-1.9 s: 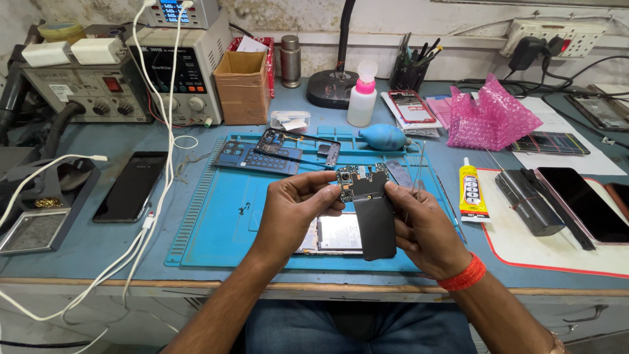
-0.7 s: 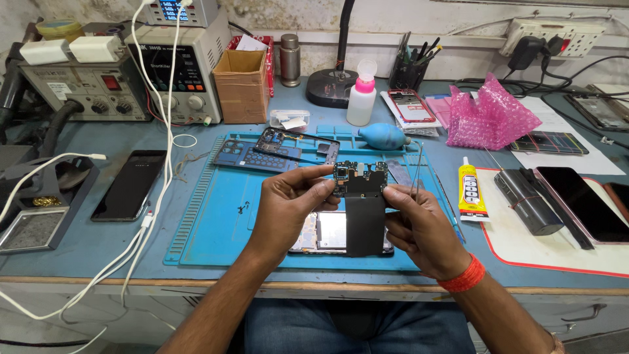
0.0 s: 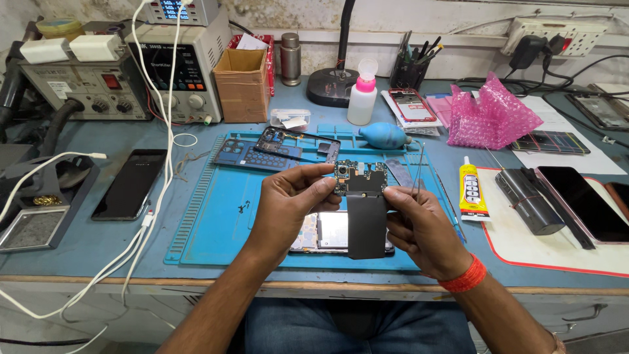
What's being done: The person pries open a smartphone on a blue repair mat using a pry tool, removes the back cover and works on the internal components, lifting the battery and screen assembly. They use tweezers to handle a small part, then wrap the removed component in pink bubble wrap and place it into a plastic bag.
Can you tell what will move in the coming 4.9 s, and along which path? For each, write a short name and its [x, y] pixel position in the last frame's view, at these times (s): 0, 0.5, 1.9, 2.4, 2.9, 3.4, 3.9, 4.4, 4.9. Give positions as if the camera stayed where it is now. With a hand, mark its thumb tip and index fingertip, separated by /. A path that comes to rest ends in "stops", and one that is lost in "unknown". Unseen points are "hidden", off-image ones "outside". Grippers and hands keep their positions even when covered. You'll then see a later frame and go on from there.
phone circuit board with black flap: [365, 199] [365, 198] [358, 198] [363, 201] [378, 223] [395, 233] [395, 230] [381, 187] [373, 196]
metal tweezers: [419, 175] [423, 175] [421, 180] [405, 188] [396, 181] [405, 182] [404, 179] [422, 184] [421, 181]
left hand: [330, 180]/[336, 167] [329, 182]/[336, 168] [328, 181]/[336, 171] [350, 200]/[354, 184] [372, 215]/[372, 199] [381, 232]/[365, 173] [381, 240]/[369, 190] [373, 225]/[374, 198] [356, 208]/[360, 195]
right hand: [393, 191]/[386, 205] [393, 192]/[386, 205] [383, 196]/[376, 192] [369, 211]/[372, 178] [396, 197]/[366, 209] [433, 194]/[366, 207] [427, 190]/[358, 205] [377, 201]/[382, 175] [390, 188]/[379, 176]

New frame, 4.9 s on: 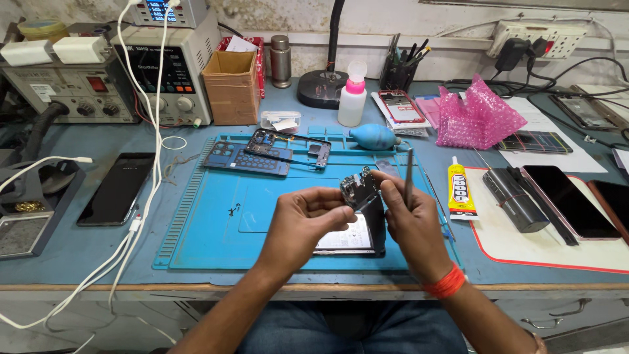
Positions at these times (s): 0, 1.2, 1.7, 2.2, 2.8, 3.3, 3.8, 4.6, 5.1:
phone circuit board with black flap: [364, 197] [354, 198] [351, 197] [373, 196] [339, 186] [338, 191] stops
metal tweezers: [409, 182] [419, 179] [416, 177] [419, 165] [349, 148] [359, 186] stops
pink bubble wrap pouch: [477, 118] [477, 118] [477, 118] [477, 118] [477, 118] [477, 118] [473, 117] [476, 83] [356, 121]
left hand: [348, 209]/[351, 196] [324, 190]/[330, 185] [323, 191]/[327, 187] [304, 184]/[304, 154] [297, 191]/[293, 162] [300, 193]/[297, 168] [291, 192]/[289, 169] [292, 190]/[291, 165] [347, 192]/[335, 169]
right hand: [381, 188]/[370, 177] [384, 191]/[373, 183] [379, 193]/[371, 190] [390, 180]/[385, 177] [346, 170]/[347, 168] [362, 193]/[366, 169] [468, 129]/[540, 84] [506, 79]/[493, 79] [405, 142]/[381, 136]

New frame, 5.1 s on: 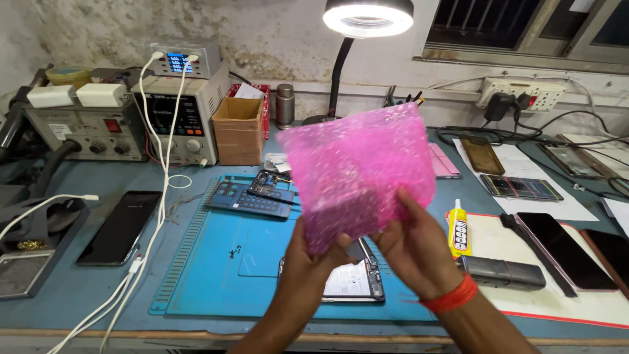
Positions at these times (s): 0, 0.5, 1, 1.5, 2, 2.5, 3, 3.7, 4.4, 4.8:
pink bubble wrap pouch: [358, 173] [295, 153] [312, 153] [311, 156] [355, 199] [375, 279] [367, 290] [183, 260] [173, 273] [158, 283]
dark gray oblong case: [501, 273] [482, 272] [508, 238] [487, 210] [490, 214] [495, 221] stops
yellow glue tube: [459, 233] [459, 233] [459, 233] [455, 239] [430, 224] stops
left hand: [348, 237]/[335, 212] [275, 198]/[276, 189] [287, 198]/[289, 188] [287, 199]/[289, 190] [304, 221]/[305, 207] [341, 255]/[337, 240] [329, 234]/[333, 237] [177, 208]/[171, 193] [160, 237]/[162, 218] [147, 241]/[144, 210]
right hand: [403, 188]/[380, 182] [467, 285]/[448, 235] [493, 231]/[508, 219] [441, 230]/[457, 207] [452, 194]/[453, 179] [389, 253]/[379, 248] [377, 265]/[361, 237] [407, 245]/[401, 231] [400, 251]/[392, 237] [400, 252]/[392, 238]

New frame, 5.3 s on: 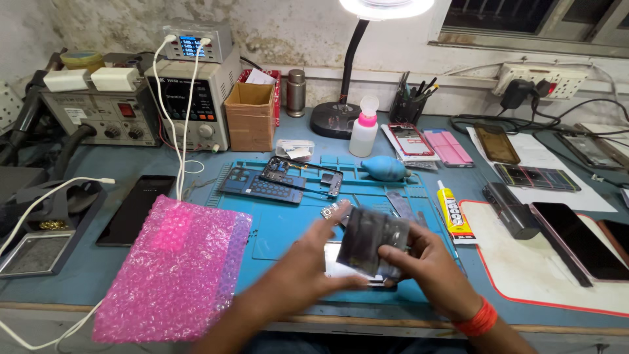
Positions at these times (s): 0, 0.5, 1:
silver anti-static bag with part: [374, 243] [371, 218] [380, 224]
left hand: [362, 280]/[341, 198] [345, 214]/[340, 186] [359, 223]/[343, 180]
right hand: [386, 250]/[377, 232] [409, 231]/[401, 215] [411, 233]/[403, 223]

